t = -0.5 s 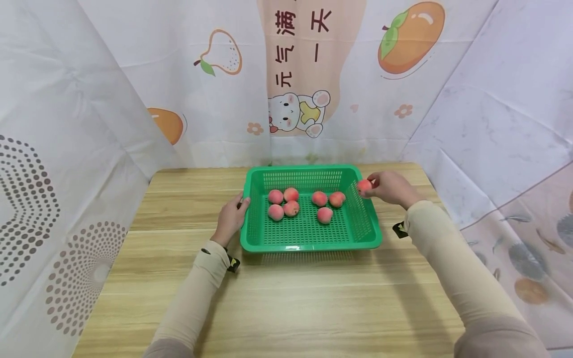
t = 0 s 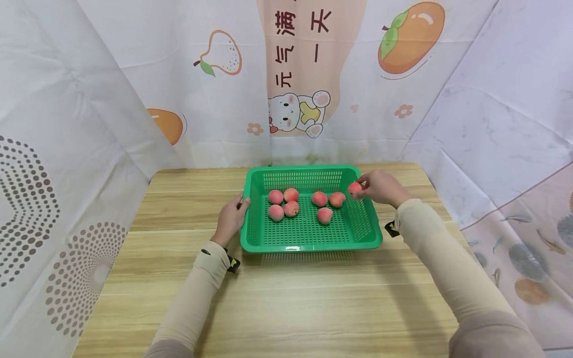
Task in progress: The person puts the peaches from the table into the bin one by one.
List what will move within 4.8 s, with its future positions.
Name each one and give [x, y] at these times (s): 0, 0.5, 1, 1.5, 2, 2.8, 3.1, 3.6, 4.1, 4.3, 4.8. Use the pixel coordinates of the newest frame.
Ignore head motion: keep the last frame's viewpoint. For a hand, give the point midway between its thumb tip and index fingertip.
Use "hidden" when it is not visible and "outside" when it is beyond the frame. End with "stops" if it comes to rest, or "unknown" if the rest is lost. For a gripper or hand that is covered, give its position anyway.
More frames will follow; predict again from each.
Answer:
pink-red peach: [355, 190] [348, 194] [343, 199] [341, 204] [339, 210] [338, 216] stops
right hand: [361, 191] [355, 199] [353, 204] [352, 208] [350, 211] [345, 216] stops

